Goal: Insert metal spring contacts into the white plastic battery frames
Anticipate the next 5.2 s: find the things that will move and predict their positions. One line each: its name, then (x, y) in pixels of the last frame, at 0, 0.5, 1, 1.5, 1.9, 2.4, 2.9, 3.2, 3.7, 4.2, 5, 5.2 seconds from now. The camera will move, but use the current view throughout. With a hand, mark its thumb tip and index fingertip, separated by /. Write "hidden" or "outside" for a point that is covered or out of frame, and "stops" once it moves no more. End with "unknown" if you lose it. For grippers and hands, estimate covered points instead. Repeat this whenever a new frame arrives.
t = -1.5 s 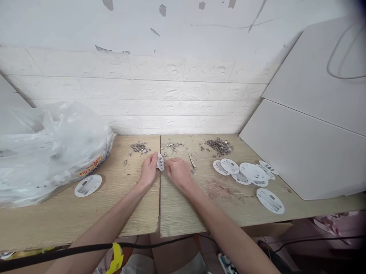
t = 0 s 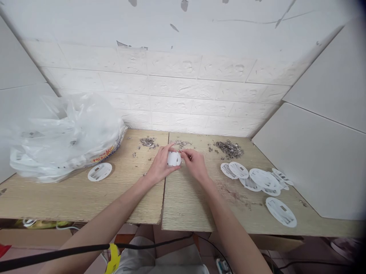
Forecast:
round white plastic battery frame: (174, 158) (175, 160) (170, 157) (173, 158) (174, 159) (175, 161) (173, 157) (170, 153) (174, 156) (174, 156) (178, 192) (174, 197)
left hand: (179, 167)/(176, 142) (182, 169)/(177, 140) (178, 161)/(170, 136) (178, 163)/(174, 139) (177, 163)/(176, 140) (173, 163)/(181, 144) (179, 161)/(173, 138) (166, 143)/(171, 145) (171, 152)/(176, 150) (175, 154)/(177, 150) (179, 185)/(181, 186) (178, 191)/(181, 194)
right hand: (182, 153)/(178, 154) (181, 154)/(181, 157) (183, 155)/(181, 157) (180, 154)/(177, 153) (179, 157)/(176, 155) (180, 158)/(177, 156) (185, 155)/(182, 152) (185, 152)/(182, 155) (180, 153)/(181, 155) (180, 153)/(178, 154) (196, 144)/(194, 145) (196, 144)/(195, 147)

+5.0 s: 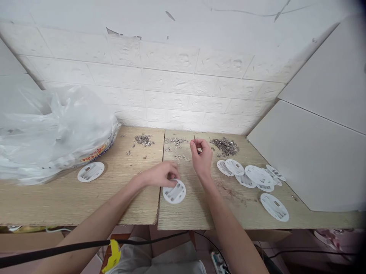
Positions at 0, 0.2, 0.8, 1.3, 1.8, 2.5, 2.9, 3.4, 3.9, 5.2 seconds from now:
round white plastic battery frame: (174, 191) (170, 196) (169, 193) (173, 200) (175, 204) (162, 179) (174, 158) (176, 158) (173, 158) (172, 158)
small blue-handled screwdriver: (196, 143) (197, 143) (195, 143) (191, 144) (190, 145) (189, 144) hidden hidden hidden hidden
left hand: (175, 184)/(178, 185) (174, 190)/(178, 193) (167, 188)/(173, 191) (170, 192)/(175, 190) (173, 195)/(176, 192) (174, 169)/(177, 174) (175, 151)/(174, 150) (175, 154)/(174, 152) (173, 151)/(171, 150) (173, 153)/(170, 152)
right hand: (193, 142)/(191, 143) (193, 142)/(192, 144) (192, 142)/(191, 144) (189, 143)/(188, 145) (188, 144)/(186, 146) (186, 144)/(185, 146) (176, 149)/(175, 149) (177, 151)/(177, 151) (170, 156)/(171, 153) (170, 162)/(168, 162)

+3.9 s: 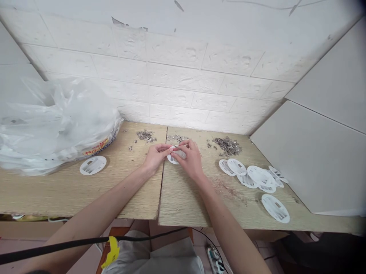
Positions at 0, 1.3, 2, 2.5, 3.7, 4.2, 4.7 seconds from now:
round white plastic battery frame: (176, 155) (174, 155) (176, 147) (178, 154) (172, 150) (169, 150) (163, 151)
small blue-handled screwdriver: hidden hidden (181, 162) hidden (174, 163) (172, 163) (183, 160)
left hand: (176, 148)/(173, 147) (176, 150)/(172, 149) (180, 150)/(179, 141) (179, 155)/(187, 146) (174, 152)/(177, 151) (170, 152)/(176, 153) (171, 142)/(168, 146)
right hand: (172, 153)/(173, 150) (172, 159)/(170, 159) (182, 143)/(179, 145) (177, 149)/(172, 146) (176, 146)/(171, 147) (175, 146)/(169, 145) (183, 145)/(178, 145)

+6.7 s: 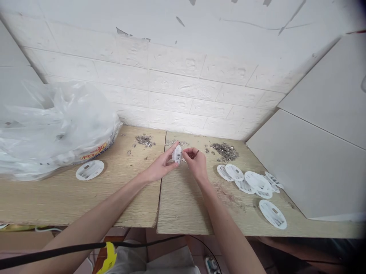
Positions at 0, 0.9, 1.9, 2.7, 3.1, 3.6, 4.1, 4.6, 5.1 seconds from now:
left hand: (181, 164)/(180, 141) (183, 169)/(184, 151) (178, 157)/(177, 146) (173, 154)/(176, 144) (175, 155)/(178, 144) (177, 159)/(178, 145) (177, 158)/(178, 144) (177, 158)/(179, 144) (180, 162)/(181, 148)
right hand: (183, 152)/(183, 153) (182, 152)/(184, 152) (184, 149)/(181, 152) (183, 154)/(180, 158) stops

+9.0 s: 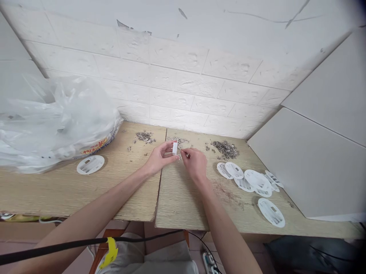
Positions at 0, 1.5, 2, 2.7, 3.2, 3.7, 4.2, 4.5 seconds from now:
left hand: (180, 157)/(178, 142) (181, 158)/(180, 144) (181, 157)/(180, 143) (180, 159)/(179, 144) (178, 151)/(178, 139) (175, 148)/(176, 138) (176, 150)/(178, 140) (180, 156)/(180, 142)

